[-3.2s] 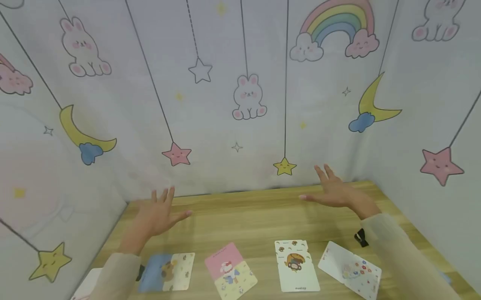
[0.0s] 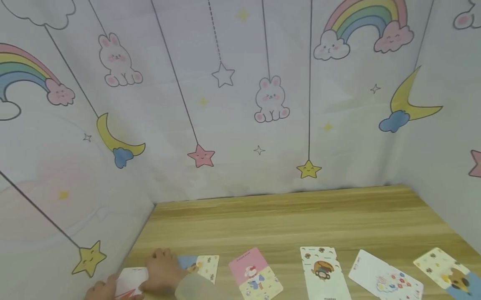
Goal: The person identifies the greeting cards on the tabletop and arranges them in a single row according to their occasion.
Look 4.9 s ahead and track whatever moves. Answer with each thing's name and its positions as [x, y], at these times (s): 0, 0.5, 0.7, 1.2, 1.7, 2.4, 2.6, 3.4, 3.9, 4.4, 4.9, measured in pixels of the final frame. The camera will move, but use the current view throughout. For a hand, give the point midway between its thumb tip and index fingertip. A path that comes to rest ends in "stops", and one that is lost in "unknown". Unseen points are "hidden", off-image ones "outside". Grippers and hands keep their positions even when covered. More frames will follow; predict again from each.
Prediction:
white card with red paper plane: [132, 284] [132, 285] [134, 284] [137, 283] [152, 270] [174, 243] [181, 235] [201, 223] [204, 225] stops
right hand: [140, 274] [143, 284] unknown

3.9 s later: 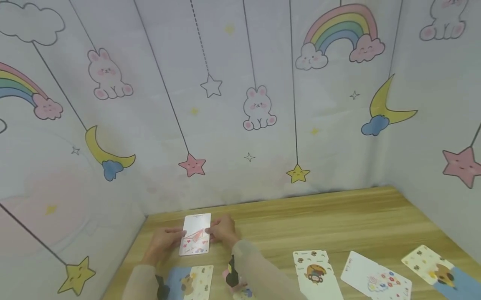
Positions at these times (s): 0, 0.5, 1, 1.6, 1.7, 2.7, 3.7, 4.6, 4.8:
left hand: [182, 230] [183, 232] [183, 228] [222, 205] [228, 205] [328, 243] [367, 272] [372, 270] [371, 263]
right hand: [205, 227] [207, 229] [211, 226] [234, 207] [238, 205] [361, 247] [380, 282] [380, 273] [379, 264]

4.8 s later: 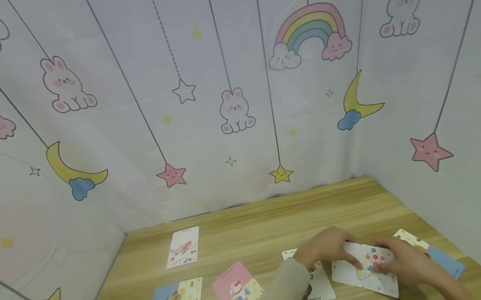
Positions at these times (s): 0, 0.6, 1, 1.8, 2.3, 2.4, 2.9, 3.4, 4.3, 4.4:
white card with colorful flower bouquet: [365, 268] [351, 249] [319, 255] [263, 228] [236, 223] [233, 224] [218, 227] [216, 232] [213, 237] [213, 237]
left hand: [354, 254] [332, 244] [306, 242] [249, 225] [223, 224] [218, 225] [203, 226] [200, 231] [196, 236] [196, 236]
right hand: [362, 254] [345, 233] [312, 236] [271, 223] [243, 218] [239, 218] [225, 222] [222, 227] [224, 231] [224, 231]

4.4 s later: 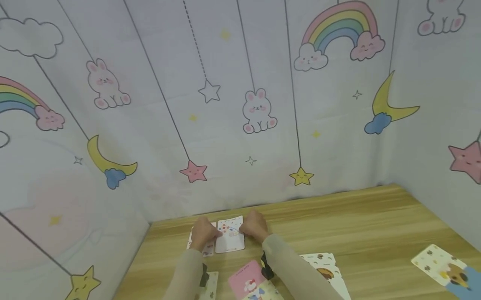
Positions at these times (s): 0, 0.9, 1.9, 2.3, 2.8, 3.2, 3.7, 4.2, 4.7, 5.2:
blue and cream card with bear: [208, 287] [208, 287] [199, 295] [200, 293] [198, 294] [203, 294] [203, 295] [206, 297] [206, 299] [211, 299]
left hand: [214, 232] [209, 238] [191, 280] [193, 285] [193, 286] [192, 286] [195, 287] [194, 287] [191, 282] [190, 266]
right hand: [241, 229] [222, 240] [203, 278] unknown

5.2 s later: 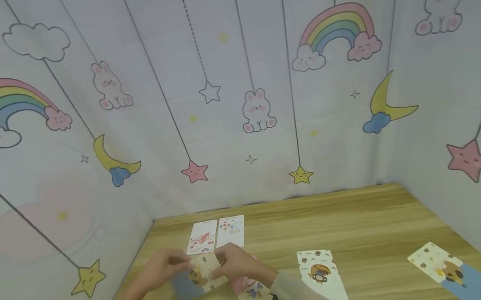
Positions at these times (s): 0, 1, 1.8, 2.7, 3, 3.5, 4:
blue and cream card with bear: [198, 276] [233, 232] [256, 221] [259, 226] stops
left hand: [191, 261] [218, 229] [239, 217] [244, 223] [243, 225] [244, 226] [261, 218]
right hand: [205, 270] [242, 226] [263, 216] [265, 220] [264, 222] [268, 222] [276, 218]

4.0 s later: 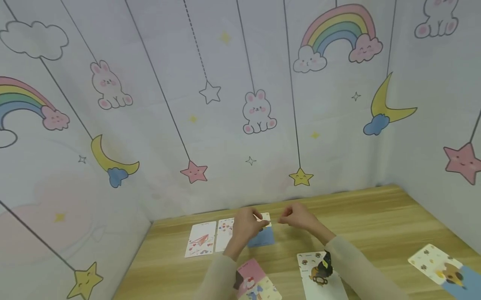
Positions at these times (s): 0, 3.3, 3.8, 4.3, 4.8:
blue and cream card with bear: [449, 274] [453, 277] [432, 265] [412, 253] [373, 241]
left hand: [261, 221] [418, 265] unknown

